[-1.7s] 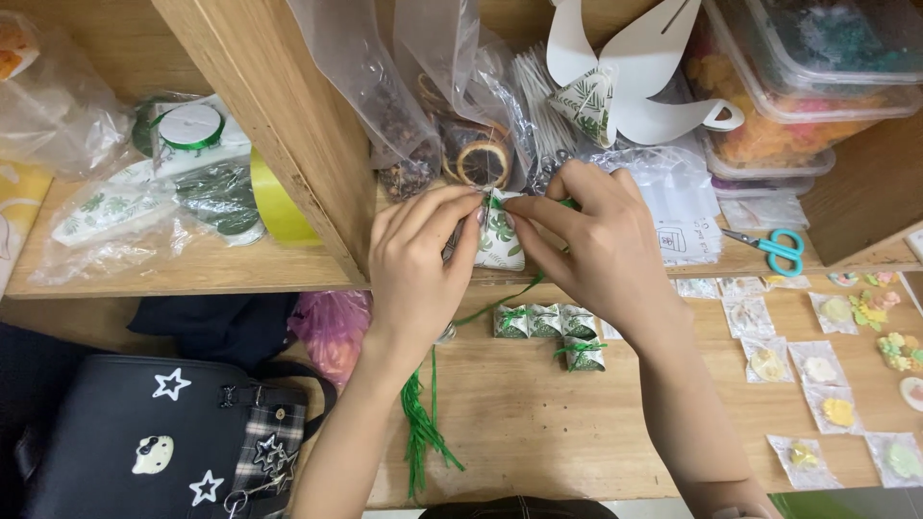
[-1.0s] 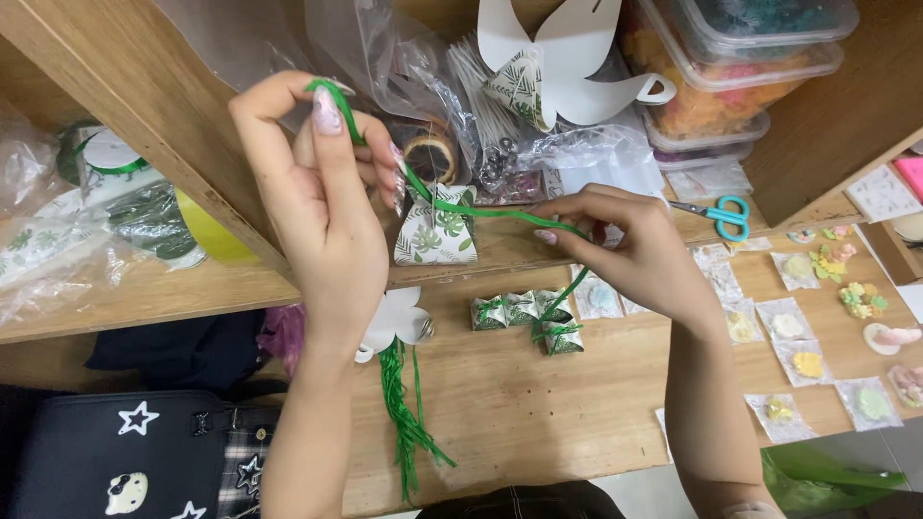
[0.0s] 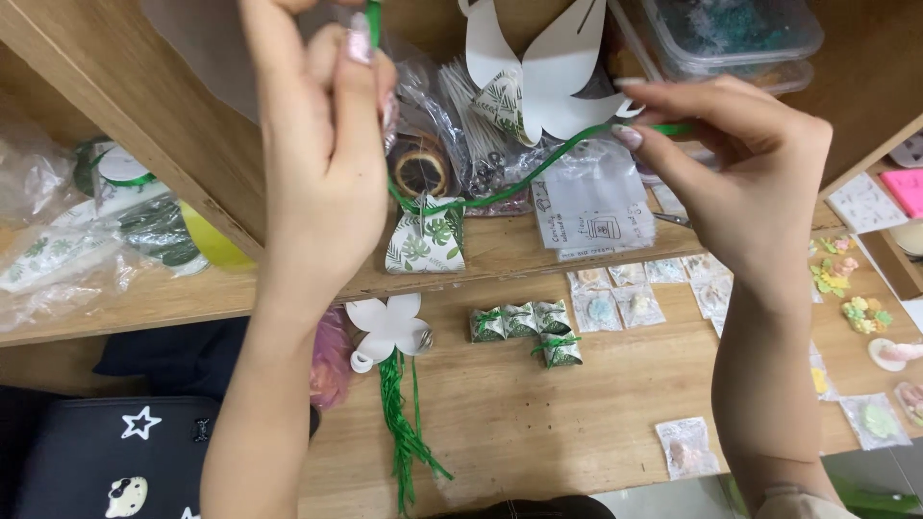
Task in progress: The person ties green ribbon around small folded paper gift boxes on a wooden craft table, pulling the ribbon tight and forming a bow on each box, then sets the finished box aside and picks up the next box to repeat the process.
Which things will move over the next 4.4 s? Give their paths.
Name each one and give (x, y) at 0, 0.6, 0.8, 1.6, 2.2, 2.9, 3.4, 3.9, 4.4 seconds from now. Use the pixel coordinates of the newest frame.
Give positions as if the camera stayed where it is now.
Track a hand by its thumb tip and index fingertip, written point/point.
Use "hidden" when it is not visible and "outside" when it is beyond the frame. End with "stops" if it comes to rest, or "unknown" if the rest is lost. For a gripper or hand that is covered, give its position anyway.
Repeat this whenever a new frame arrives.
leaf-print paper gift box: (427, 238) (427, 238) (427, 238) (447, 243) (451, 244) (478, 270) (534, 287) (405, 261) (398, 263)
green ribbon: (454, 205) (472, 171) (423, 129) (422, 144) (441, 151) (463, 143) (501, 146) (415, 125) (403, 134)
left hand: (365, 49)/outside (466, 27)/outside (500, 75)/outside (482, 28)/(498, 5) (498, 50)/(508, 23) (488, 28)/outside (469, 53)/(492, 17) (417, 13)/outside (405, 32)/(422, 0)
right hand: (635, 127)/(638, 80) (592, 10)/outside outside outside outside (572, 29)/(564, 33) (495, 122)/(475, 12) (445, 47)/outside (432, 58)/(436, 23)

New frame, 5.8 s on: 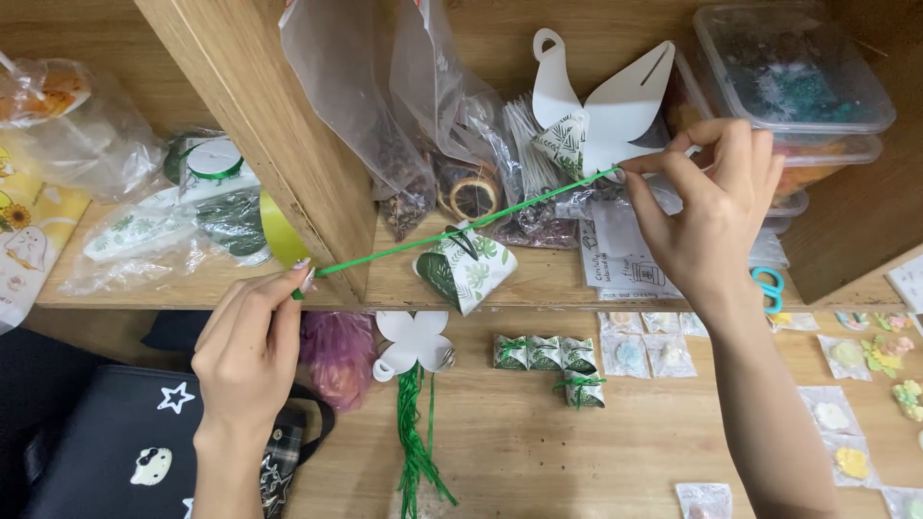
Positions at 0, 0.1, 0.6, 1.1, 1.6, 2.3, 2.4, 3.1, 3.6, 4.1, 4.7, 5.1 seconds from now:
leaf-print paper gift box: (466, 268) (462, 270) (463, 278) (464, 276) (470, 279) (460, 276) (463, 273) (474, 278) (475, 278) (480, 279) stops
green ribbon: (461, 231) (459, 233) (480, 235) (477, 234) (475, 238) (468, 238) (464, 237) (466, 238) (472, 233) (483, 225) (488, 241) (473, 247)
left hand: (290, 291)/(294, 276) (286, 291)/(290, 272) (376, 326)/(326, 284) (455, 284)/(432, 246) (450, 269)/(446, 263) (424, 222)/(451, 225) (429, 224)/(456, 221) (453, 238)/(437, 225) (453, 231)/(425, 208) (450, 235)/(468, 213) (470, 241)/(483, 219) (492, 257)/(492, 240)
right hand: (630, 177)/(643, 176) (631, 190)/(646, 189) (608, 236)/(609, 201) (520, 247)/(499, 211) (493, 236)/(489, 223) (509, 251)/(512, 251) (513, 246)/(509, 249) (517, 235)/(498, 234) (509, 246)/(499, 211) (513, 225)/(498, 197) (501, 233)/(488, 211) (498, 239)/(486, 219)

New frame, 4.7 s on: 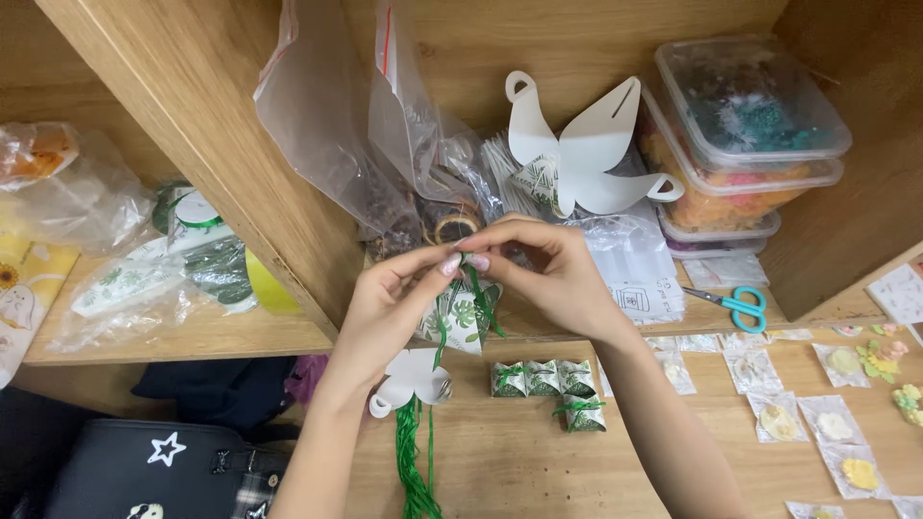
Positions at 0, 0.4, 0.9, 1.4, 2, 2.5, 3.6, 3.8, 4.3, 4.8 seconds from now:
leaf-print paper gift box: (461, 313) (462, 313) (465, 313) (471, 314) (465, 309) (468, 308) (484, 310) (482, 316) stops
green ribbon: (467, 271) (453, 278) (461, 278) (464, 270) (461, 252) (464, 255) (484, 263) (482, 264) (481, 276) (472, 271)
left hand: (451, 271)/(462, 249) (472, 286)/(472, 270) (465, 290)/(471, 272) (469, 286)/(471, 268) (451, 254)/(444, 246) (459, 261)/(461, 251) (463, 279)/(467, 259) (466, 280)/(470, 254) (464, 293)/(463, 241) (452, 282)/(451, 235)
right hand: (479, 263)/(465, 243) (476, 269)/(463, 251) (483, 252)/(471, 243) (474, 257)/(477, 248) (480, 238)/(482, 233) (485, 243)/(490, 238) (502, 267)/(497, 271) (504, 266)/(494, 254) (490, 294)/(478, 269) (490, 282)/(487, 276)

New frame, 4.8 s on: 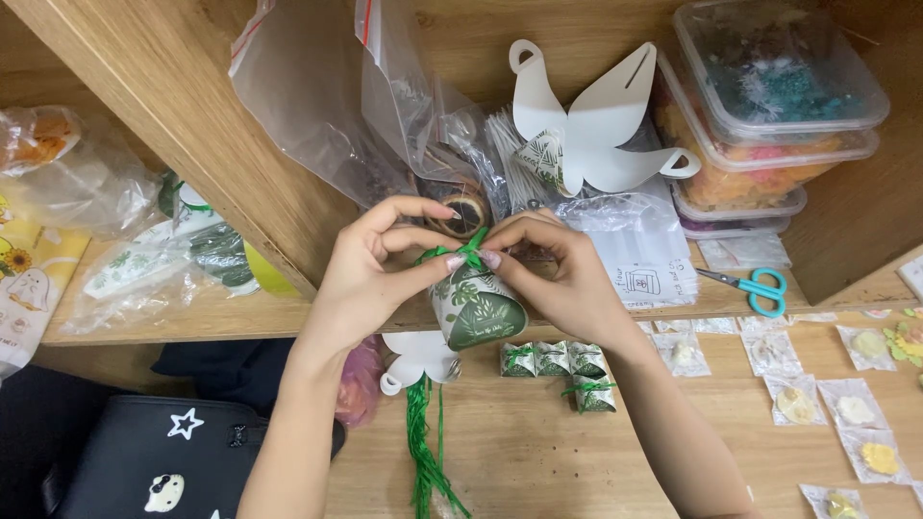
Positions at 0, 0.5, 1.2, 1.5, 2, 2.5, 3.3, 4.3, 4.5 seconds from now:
leaf-print paper gift box: (477, 304) (468, 287) (466, 290) (463, 291) (463, 292) (451, 289) (462, 323) (519, 425) (524, 411)
green ribbon: (470, 254) (470, 236) (469, 246) (465, 250) (468, 247) (451, 256) (465, 294) (516, 428) (526, 406)
left hand: (449, 265)/(448, 215) (456, 244)/(442, 215) (453, 252)/(434, 223) (447, 255)/(434, 227) (439, 261)/(437, 243) (401, 276)/(401, 271) (491, 360)/(418, 324) (519, 443)/(505, 406) (522, 425)/(509, 390)
right hand: (489, 265)/(487, 258) (498, 254)/(486, 239) (489, 224)/(479, 219) (477, 239)/(478, 240) (486, 232)/(489, 238) (492, 239)/(497, 253) (472, 366)/(500, 291) (538, 495)/(543, 435) (551, 509)/(557, 452)

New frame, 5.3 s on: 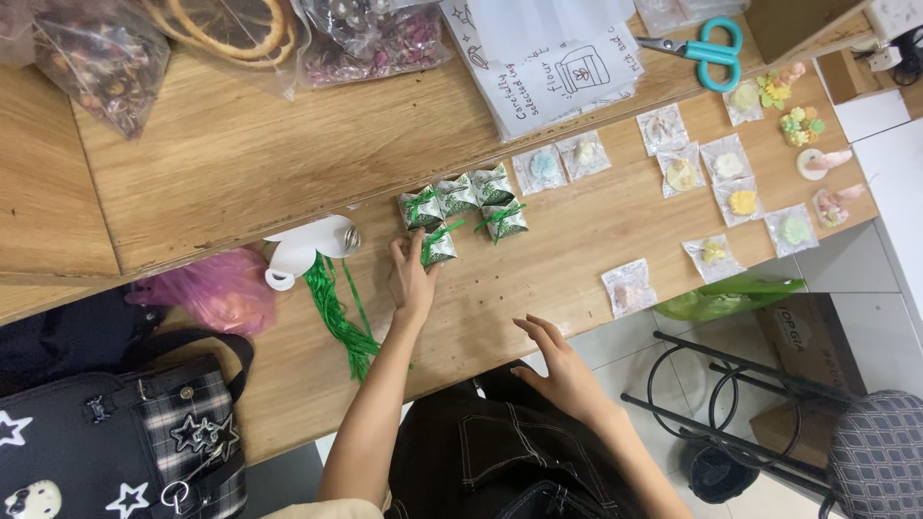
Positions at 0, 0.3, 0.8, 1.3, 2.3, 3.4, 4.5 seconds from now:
leaf-print paper gift box: (457, 195) (457, 195) (457, 195) (461, 189) (430, 377) (150, 220) (150, 220)
left hand: (441, 265)/(420, 230) (441, 265)/(419, 228) (451, 231)/(445, 211) (462, 186)/(456, 181) (435, 412)/(419, 404) (396, 299)/(368, 280) (443, 299)/(413, 274)
right hand: (515, 372)/(517, 319) (514, 371)/(515, 317) (521, 358)/(523, 308) (532, 356)/(536, 310) (472, 414)/(459, 321) (439, 283)/(440, 246) (447, 283)/(450, 247)

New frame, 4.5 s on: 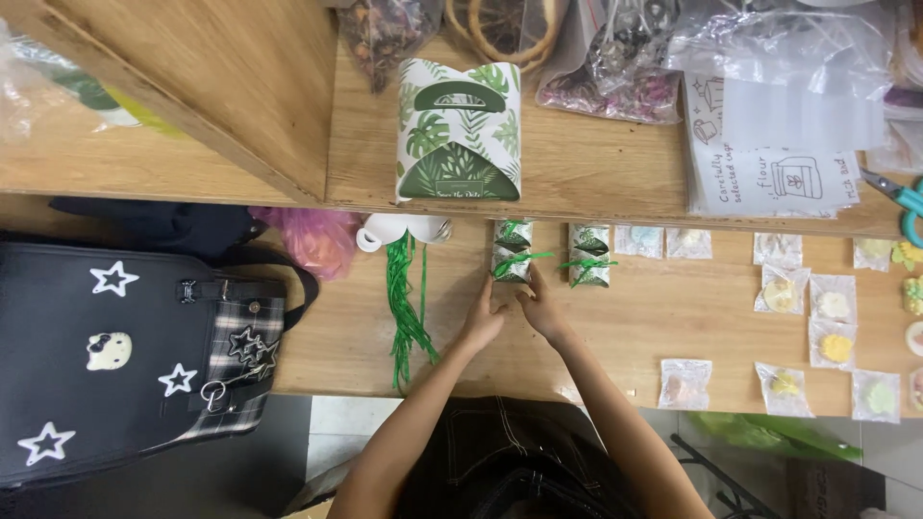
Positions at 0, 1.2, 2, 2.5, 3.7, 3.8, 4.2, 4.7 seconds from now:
leaf-print paper gift box: (459, 133) (459, 133) (459, 133) (459, 133) (459, 133) (466, 105) (466, 111) (481, 120)
green ribbon: (424, 281) (426, 289) (528, 334) (564, 348) (595, 306) (602, 312) (610, 272) (626, 181)
left hand: (509, 305)/(488, 271) (434, 247)/(422, 238) (533, 381)/(525, 386) (553, 408)/(541, 409) (490, 236)/(316, 68) (520, 218)/outside (521, 196)/outside (536, 290)/(400, 128)
right hand: (518, 292)/(532, 260) (530, 324)/(542, 294) (523, 291)/(510, 305) (577, 304)/(551, 319) (641, 366)/(595, 374) (649, 376)/(604, 380) (584, 409)/(570, 378) (699, 257)/(697, 204)

